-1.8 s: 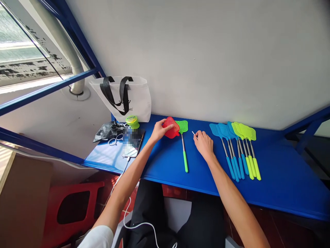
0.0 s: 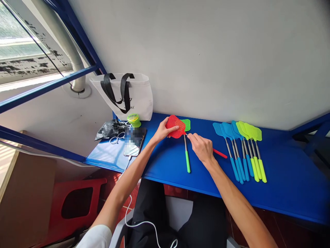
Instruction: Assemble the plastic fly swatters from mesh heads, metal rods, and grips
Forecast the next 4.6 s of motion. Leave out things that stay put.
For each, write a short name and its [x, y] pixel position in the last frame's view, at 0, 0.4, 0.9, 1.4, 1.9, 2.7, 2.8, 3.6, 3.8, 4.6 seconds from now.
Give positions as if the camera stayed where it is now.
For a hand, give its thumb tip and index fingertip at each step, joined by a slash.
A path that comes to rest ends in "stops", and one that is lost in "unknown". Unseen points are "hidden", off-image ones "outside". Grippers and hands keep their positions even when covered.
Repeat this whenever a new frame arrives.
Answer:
red mesh swatter head: [176, 127] [178, 129] [179, 127] [173, 122] [189, 122] [189, 125] stops
metal rod with red grip: [212, 149] [212, 151] [214, 148] [191, 138] [194, 150] stops
left hand: [181, 126]/[176, 122] [182, 131]/[179, 125] [182, 126]/[177, 118] [175, 120]/[171, 114] [184, 133]/[184, 128] [176, 128]/[176, 123] stops
right hand: [190, 136]/[189, 138] [190, 136]/[186, 139] [191, 135]/[190, 138] [188, 136]/[188, 139] [191, 137]/[194, 144] [199, 134]/[198, 135] [198, 134]/[197, 132] stops

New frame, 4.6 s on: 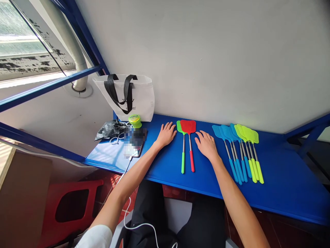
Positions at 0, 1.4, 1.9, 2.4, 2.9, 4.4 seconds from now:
right hand: [196, 137]/[195, 133] [196, 138]/[195, 133] [196, 138]/[196, 133] [197, 137]/[195, 133] [196, 138]/[195, 133] [180, 144]/[188, 131]

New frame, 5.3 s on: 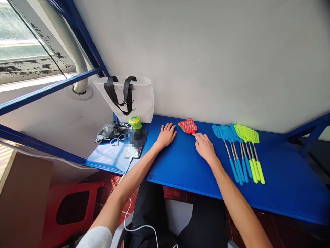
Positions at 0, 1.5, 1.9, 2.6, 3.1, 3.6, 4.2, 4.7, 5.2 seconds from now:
red mesh swatter head: [188, 126] [194, 117] [183, 124] [180, 119] [153, 108] [143, 103] [187, 116] [181, 105] [135, 98]
metal rod with red grip: [195, 136] [204, 153] [192, 139] [190, 136] [181, 141] [188, 158] [196, 155] [201, 144] [180, 132]
green fly swatter: [180, 126] [199, 145] [191, 145] [194, 151] stops
left hand: [176, 132]/[176, 127] [177, 131]/[178, 124] [175, 125]/[174, 118] [191, 133]/[190, 138] [165, 115]/[166, 121] [150, 107]/[152, 115] [192, 133]/[192, 139] [190, 116]/[191, 122] [141, 106]/[147, 109]
right hand: [198, 141]/[191, 133] [194, 135]/[193, 128] [190, 140]/[185, 134] [187, 138]/[187, 133] [181, 144]/[188, 153] [190, 168]/[198, 173] [190, 144]/[192, 152] [196, 136]/[198, 145] [193, 144]/[197, 152]

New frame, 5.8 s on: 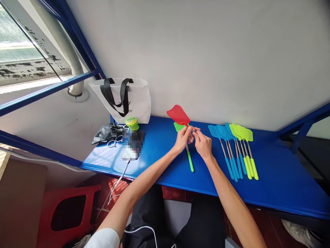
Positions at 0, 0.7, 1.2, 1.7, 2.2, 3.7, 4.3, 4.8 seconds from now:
red mesh swatter head: [178, 115] [124, 108] [163, 117] [183, 115] [182, 114] [183, 128] [178, 129] [178, 129]
metal rod with red grip: [194, 130] [182, 125] [191, 132] [195, 139] [195, 145] [191, 151] stops
green fly swatter: [188, 149] [188, 149] [188, 149] [188, 149] [188, 149] [183, 158] [179, 164] [178, 149]
left hand: [188, 123]/[189, 128] [136, 110]/[144, 114] [175, 121]/[180, 126] [190, 127]/[193, 130] [192, 129]/[195, 128] [184, 143]/[178, 127] [178, 146]/[174, 136] [173, 120]/[171, 121]
right hand: [194, 133]/[192, 134] [202, 131]/[201, 135] [195, 134]/[190, 131] [189, 135]/[187, 131] [190, 133]/[189, 138] [189, 141]/[195, 146] [190, 143]/[196, 147] [186, 137]/[188, 145]

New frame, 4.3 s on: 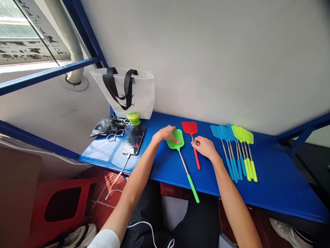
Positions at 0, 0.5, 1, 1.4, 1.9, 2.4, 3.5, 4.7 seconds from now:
green fly swatter: [184, 163] [185, 148] [190, 132] [189, 133] [176, 121] [191, 126] [174, 118] [190, 128]
left hand: [179, 144]/[175, 134] [178, 118]/[174, 118] [183, 117]/[182, 121] [183, 115]/[184, 123] [151, 103]/[156, 110] [190, 122]/[192, 128] [136, 104]/[147, 110] [196, 130]/[199, 132]
right hand: [192, 142]/[198, 146] [189, 136]/[191, 144] [191, 135]/[190, 139] [189, 135]/[192, 144] [205, 136]/[205, 142] [196, 133]/[191, 133] [213, 131]/[212, 132] [196, 133]/[192, 134]

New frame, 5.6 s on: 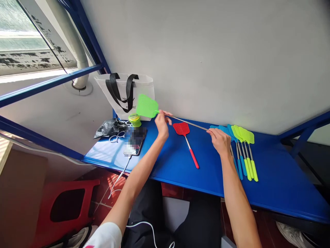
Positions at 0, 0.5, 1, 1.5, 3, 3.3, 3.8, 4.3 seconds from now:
green fly swatter: [183, 121] [174, 124] [191, 132] [190, 134] [190, 144] stops
left hand: [159, 108]/[167, 116] [147, 111]/[158, 117] [194, 129]/[196, 139] [186, 124]/[192, 130] [180, 128]/[180, 124] [175, 127]/[178, 123] [175, 127]/[174, 124] [182, 135]/[177, 135]
right hand: [206, 131]/[205, 132] [204, 134]/[205, 136] [195, 133]/[192, 133] [189, 136]/[188, 141] [197, 135]/[197, 138] [196, 136]/[195, 132] [197, 136]/[195, 133] [183, 140]/[187, 130]

